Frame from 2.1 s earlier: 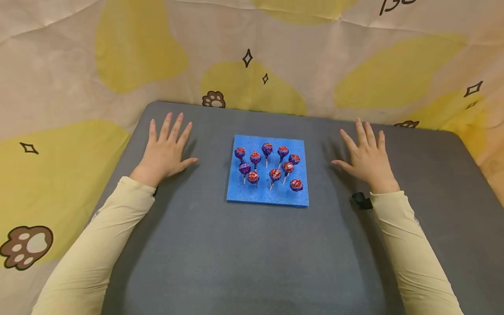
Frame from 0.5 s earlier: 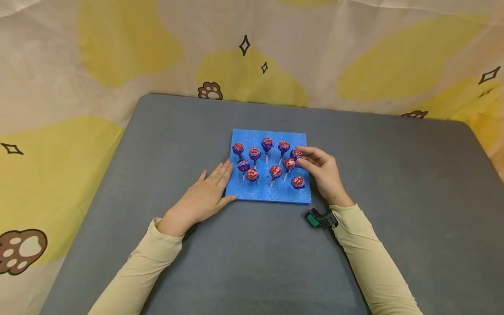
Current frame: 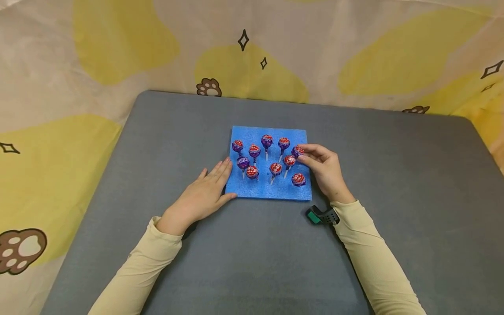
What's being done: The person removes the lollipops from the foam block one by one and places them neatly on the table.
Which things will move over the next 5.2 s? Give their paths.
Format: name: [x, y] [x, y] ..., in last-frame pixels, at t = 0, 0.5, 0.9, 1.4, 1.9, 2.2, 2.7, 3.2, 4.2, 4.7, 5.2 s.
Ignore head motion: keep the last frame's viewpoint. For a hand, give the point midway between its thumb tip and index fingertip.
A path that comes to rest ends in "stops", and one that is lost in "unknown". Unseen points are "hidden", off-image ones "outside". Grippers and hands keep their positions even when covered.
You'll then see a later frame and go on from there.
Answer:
purple and red wrapped lollipop: [297, 153] [300, 150] [311, 145] [324, 147] [320, 151] [320, 151] [320, 153] [320, 153] [316, 152] [320, 154] [323, 153]
right hand: [296, 151] [302, 148] [315, 142] [326, 143] [320, 147] stops

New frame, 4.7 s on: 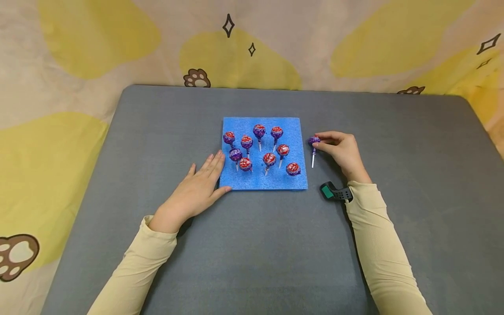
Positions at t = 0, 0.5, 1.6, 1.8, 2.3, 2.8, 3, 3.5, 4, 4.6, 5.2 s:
right hand: [312, 139] [315, 138] [308, 147] [303, 155] [295, 167] [290, 172] [288, 173] [287, 174] [288, 175] [291, 171] [291, 170]

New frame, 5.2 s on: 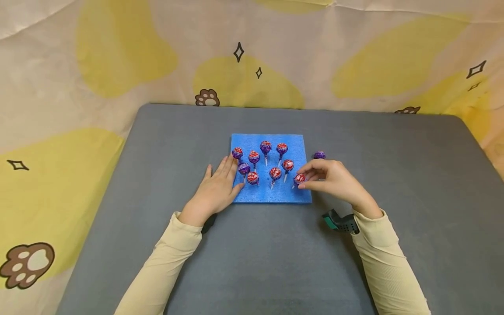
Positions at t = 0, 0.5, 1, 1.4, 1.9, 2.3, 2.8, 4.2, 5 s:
purple and red wrapped lollipop: [299, 180] [312, 170] [340, 156] [334, 160] stops
right hand: [296, 182] [312, 168] [343, 150] [336, 153] [333, 152] [334, 152] [333, 152] [307, 155] [290, 162]

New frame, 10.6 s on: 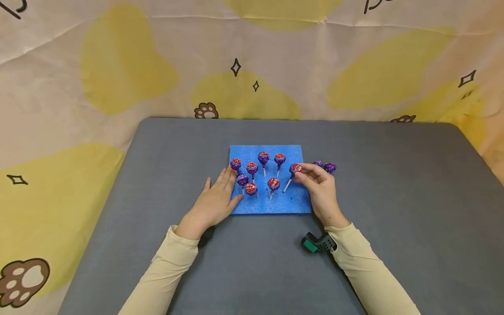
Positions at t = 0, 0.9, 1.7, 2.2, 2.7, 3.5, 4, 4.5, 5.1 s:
purple and red wrapped lollipop: [295, 171] [328, 162] [343, 166] stops
right hand: [294, 170] [330, 160] [344, 163] [341, 166] [339, 166] [337, 168] [338, 167] [340, 167] [340, 159]

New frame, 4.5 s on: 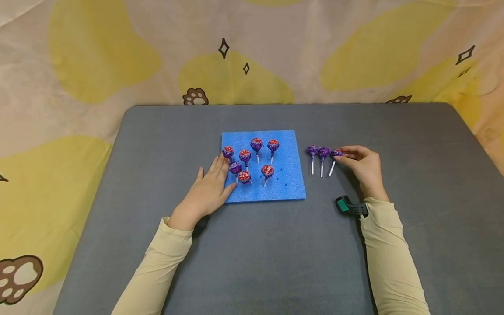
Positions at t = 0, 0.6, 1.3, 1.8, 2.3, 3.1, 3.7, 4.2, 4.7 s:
purple and red wrapped lollipop: [267, 172] [267, 172] [267, 172] [268, 172] [268, 173] [272, 170] [283, 165] [297, 159] [306, 156]
right hand: [335, 153] [335, 145] [284, 163] [266, 171] [265, 172] [269, 170] [280, 163] [293, 157] [303, 153]

